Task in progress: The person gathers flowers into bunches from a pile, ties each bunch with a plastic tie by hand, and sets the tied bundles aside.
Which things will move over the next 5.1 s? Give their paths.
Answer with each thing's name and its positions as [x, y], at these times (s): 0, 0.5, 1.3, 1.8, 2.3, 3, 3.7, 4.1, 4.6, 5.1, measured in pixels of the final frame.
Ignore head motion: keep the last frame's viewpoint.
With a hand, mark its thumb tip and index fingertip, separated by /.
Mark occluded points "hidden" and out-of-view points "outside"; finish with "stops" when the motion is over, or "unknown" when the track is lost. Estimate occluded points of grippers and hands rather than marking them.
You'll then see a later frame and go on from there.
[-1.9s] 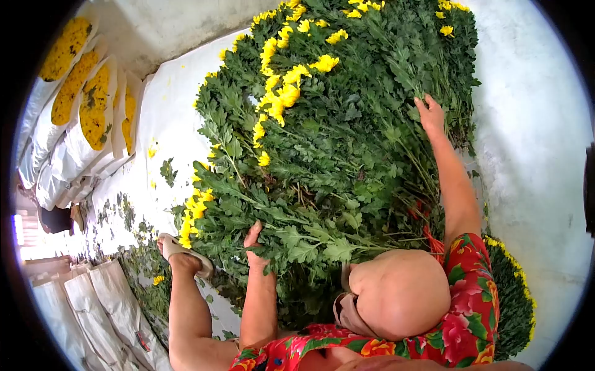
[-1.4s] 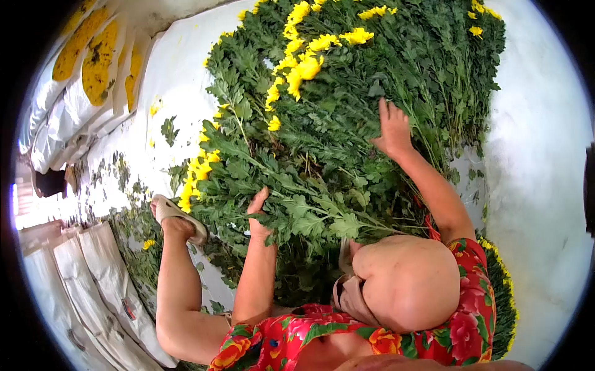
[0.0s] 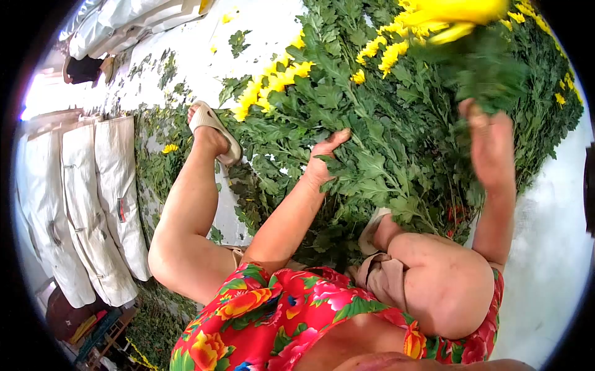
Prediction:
bunch of yellow chrysanthemums: [330, 134] [333, 122] [344, 132] [359, 139] [359, 133] [357, 136] [347, 118] [338, 113] [334, 118] [329, 120]
left hand: [347, 131]/[360, 120] [361, 141]/[364, 118] [349, 132]/[358, 119] [356, 131]/[366, 123] [356, 128]/[362, 123] [356, 130]/[363, 122] [345, 126]/[360, 116] [341, 120]/[368, 111] [359, 134]/[374, 126] [336, 130]/[353, 126]
right hand: [467, 107]/[471, 124] [384, 143]/[373, 99] [438, 107]/[445, 93] [478, 114]/[491, 112] [506, 106]/[516, 104] [528, 126]/[543, 126] [414, 184]/[424, 127] [392, 170]/[396, 124] [378, 177]/[378, 127] [443, 119]/[450, 110]

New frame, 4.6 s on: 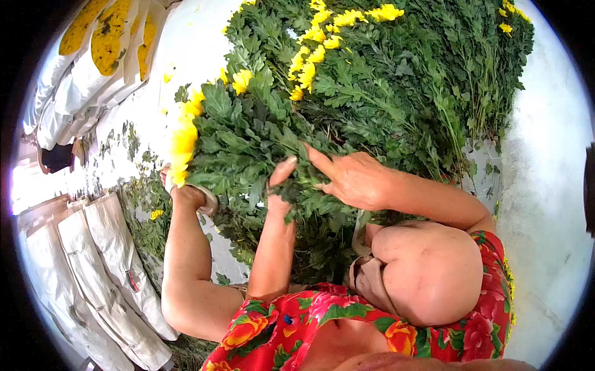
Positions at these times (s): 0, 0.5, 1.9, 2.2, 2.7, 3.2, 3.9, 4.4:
bunch of yellow chrysanthemums: [265, 153] [269, 152] [250, 143] [234, 175] [274, 367] [302, 321] [193, 219] [218, 191]
yellow chrysanthemum stem: hidden hidden hidden hidden hidden hidden [364, 78] [405, 43]
left hand: [291, 159]/[306, 144] [277, 159]/[293, 149] unknown
right hand: [323, 192]/[308, 145] [383, 105]/[387, 93] [329, 148]/[300, 128] [353, 219]/[361, 204] [401, 367]/outside [395, 332]/[384, 316] [397, 107]/[387, 77] [426, 76]/[436, 68]

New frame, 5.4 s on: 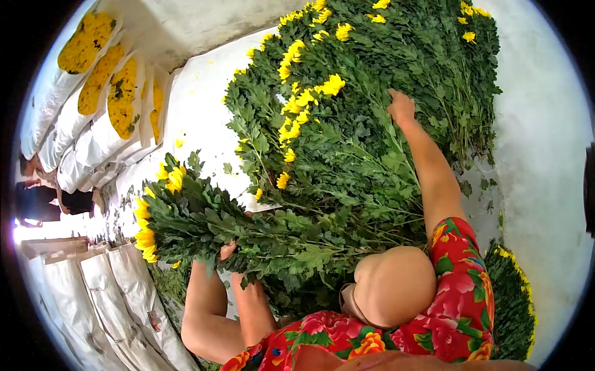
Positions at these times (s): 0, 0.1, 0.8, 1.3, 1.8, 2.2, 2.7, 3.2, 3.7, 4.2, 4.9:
bunch of yellow chrysanthemums: [237, 237] [235, 233] [166, 291] [155, 314] hidden [260, 338] [260, 330] outside [309, 328] [294, 311] [295, 313]
left hand: [230, 234]/[240, 219] [237, 230]/[241, 218] [180, 306]/[174, 280] [201, 335]/[192, 309] unknown
right hand: [392, 105]/[392, 92] [397, 95]/[400, 81] [235, 304]/[179, 303] [222, 334]/[171, 333] unknown

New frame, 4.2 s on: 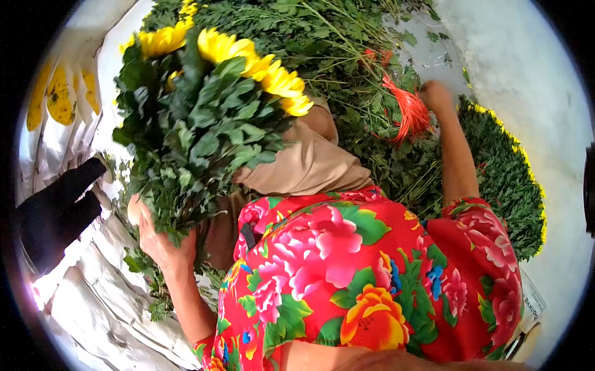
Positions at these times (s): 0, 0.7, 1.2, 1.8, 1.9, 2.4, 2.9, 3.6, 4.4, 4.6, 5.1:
bunch of yellow chrysanthemums: [191, 148] [192, 150] [197, 148] [165, 160] [140, 184] [173, 182] [173, 167] [175, 167] [184, 196] stops
red plastic tie: hidden [408, 120] [416, 128] [400, 78] [310, 20] [253, 186] [231, 191] [203, 199] [196, 214] [180, 204] [194, 216]
left hand: [181, 219]/[141, 195] [183, 222]/[144, 200] [182, 224]/[140, 203] [173, 226]/[151, 204] [167, 242]/[155, 225] [186, 235]/[177, 226] [199, 194]/[172, 182] [166, 215]/[160, 208] [154, 204]/[170, 204] [176, 203]/[178, 196] [194, 201]/[190, 194]
right hand: [416, 88]/[423, 86] [411, 113]/[416, 113] [432, 137]/[433, 134] [408, 64]/[407, 66] [314, 49]/[314, 46] [264, 189]/[259, 188] [181, 217]/[163, 220] [194, 192]/[193, 187] [189, 201]/[185, 198] [187, 205]/[183, 206] [165, 216]/[156, 217]

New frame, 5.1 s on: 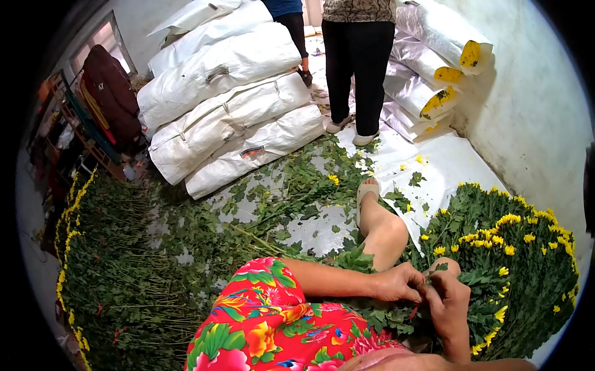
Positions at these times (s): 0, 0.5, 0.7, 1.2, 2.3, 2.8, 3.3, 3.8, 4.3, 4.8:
red plastic tie: [416, 306] [416, 297] [413, 287] [421, 298] [425, 313] [428, 297] [430, 288] [425, 289] [434, 285] [430, 284]
left hand: [418, 302]/[422, 298] [419, 299]/[418, 293] [416, 300]/[416, 293] [418, 289]/[421, 289] [433, 287]/[421, 294] [437, 274]/[428, 283] [427, 294]/[429, 291] [427, 291]/[424, 287] [425, 287]/[430, 287] [425, 279]/[435, 276]
right hand: [429, 291]/[432, 285] [428, 303]/[432, 300] [420, 307]/[423, 304] [427, 295]/[427, 286] [429, 318]/[426, 323] [437, 310]/[432, 317] [436, 294]/[441, 286] [429, 306]/[433, 300] [437, 290]/[433, 279] [438, 287]/[436, 280]

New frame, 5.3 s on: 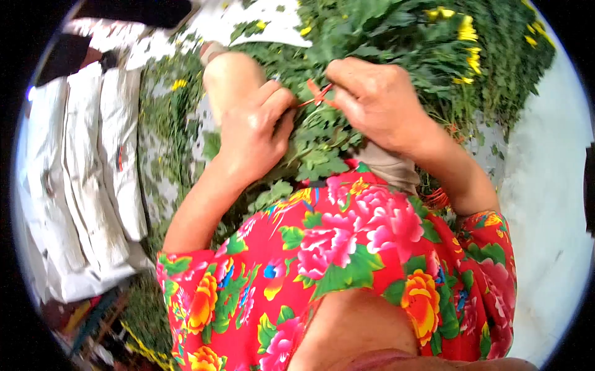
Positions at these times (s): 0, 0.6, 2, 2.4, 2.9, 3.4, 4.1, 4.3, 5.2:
bunch of yellow chrysanthemums: [358, 93] [401, 54] [446, 300] [469, 284] hidden hidden hidden hidden hidden
red plastic tie: [318, 96] [372, 54] [463, 297] hidden hidden hidden hidden hidden hidden
left hand: [285, 117]/[289, 110] [364, 120]/[369, 47] [406, 46]/[398, 39] [387, 25]/[389, 12] [231, 54]/[223, 48] [115, 37]/[90, 24] unknown
right hand: [338, 90]/[341, 82] [345, 157]/[350, 114] [446, 310]/[451, 334] [476, 287]/[481, 307] [481, 31]/[491, 22] outside [345, 8]/outside [348, 8]/outside [366, 49]/[368, 43]

